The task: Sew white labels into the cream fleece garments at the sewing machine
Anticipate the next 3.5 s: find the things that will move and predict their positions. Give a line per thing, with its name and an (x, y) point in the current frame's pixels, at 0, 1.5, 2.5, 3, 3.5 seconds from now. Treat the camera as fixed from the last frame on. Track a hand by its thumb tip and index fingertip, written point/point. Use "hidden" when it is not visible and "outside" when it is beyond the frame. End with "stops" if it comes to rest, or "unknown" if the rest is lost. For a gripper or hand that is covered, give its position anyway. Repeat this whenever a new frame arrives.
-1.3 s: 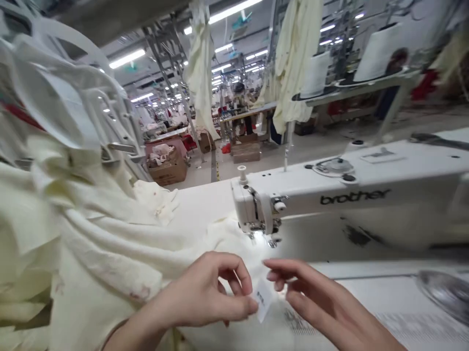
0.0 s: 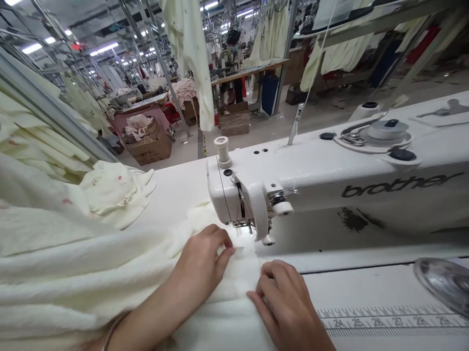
small white label: (239, 253) (248, 253) (248, 246) (240, 239) (236, 236)
cream fleece garment: (128, 273) (137, 266) (139, 261) (138, 259) (133, 260)
left hand: (229, 246)/(229, 250) (239, 293)/(250, 262) (236, 290)/(251, 263) (227, 271)/(239, 249) (224, 267)/(238, 245)
right hand: (259, 284)/(260, 297) (260, 290)/(253, 258) (268, 249)/(255, 237) (264, 240)/(244, 231) (264, 255)/(241, 241)

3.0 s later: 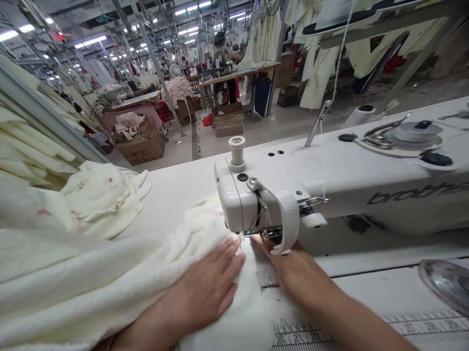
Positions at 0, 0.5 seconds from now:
right hand: (272, 247)/(249, 237) (273, 264)/(246, 248)

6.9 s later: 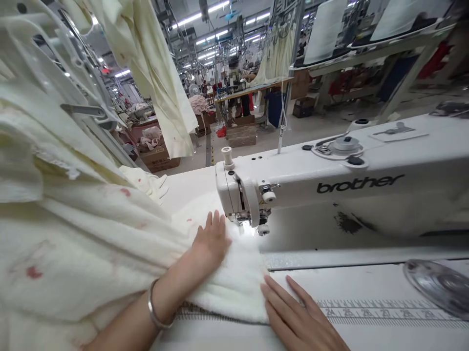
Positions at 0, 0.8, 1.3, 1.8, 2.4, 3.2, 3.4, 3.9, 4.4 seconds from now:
small white label: hidden hidden (111, 121) (221, 309) (224, 245) (246, 249) stops
cream fleece garment: (125, 249) (52, 254) (52, 254) (52, 254) (115, 249) (150, 245) stops
left hand: (228, 240)/(226, 225) (170, 185)/(175, 170) (119, 127)/(118, 127) (206, 316)/(206, 320) (218, 242)/(217, 250) (243, 243)/(240, 249) (242, 244)/(240, 251) (242, 243)/(239, 249) (232, 263)/(243, 251)

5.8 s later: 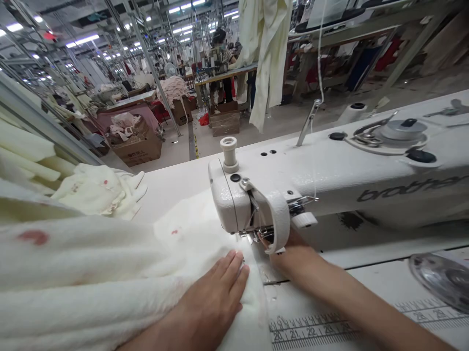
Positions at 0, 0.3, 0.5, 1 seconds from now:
small white label: (245, 250) (241, 244) (238, 243) (237, 242)
cream fleece garment: (125, 278) (121, 273) (119, 271) (118, 271)
left hand: (238, 295)/(247, 268) (233, 283)/(241, 256) (233, 282)/(240, 256) (231, 276)/(238, 252)

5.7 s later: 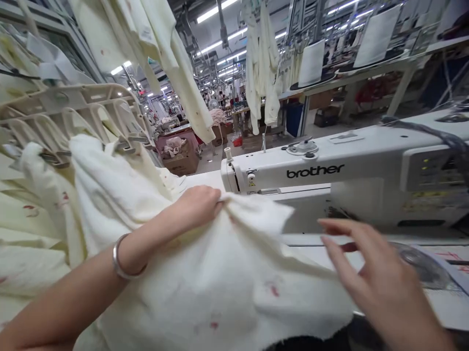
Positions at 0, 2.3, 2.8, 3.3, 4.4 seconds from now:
small white label: hidden (229, 240) (227, 240) (237, 216) (245, 227)
cream fleece garment: (191, 258) (148, 215) (148, 215) (162, 217) (174, 217)
left hand: (222, 200)/(218, 208) (221, 256)/(227, 238) (230, 236)/(224, 246) (229, 219)/(230, 220) (242, 224)/(241, 227)
right hand: (322, 236)/(317, 227) (244, 245)/(226, 233) (230, 231)/(234, 248) (250, 260)/(243, 248) (255, 243)/(249, 232)

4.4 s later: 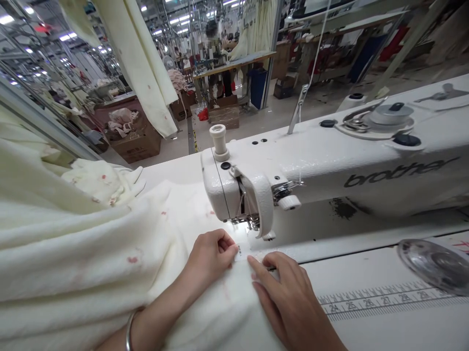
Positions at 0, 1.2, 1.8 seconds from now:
left hand: (236, 246)/(234, 251) (233, 294)/(246, 262) (231, 292)/(246, 262)
right hand: (262, 280)/(248, 259) (262, 281)/(249, 260) (265, 260)/(251, 247)

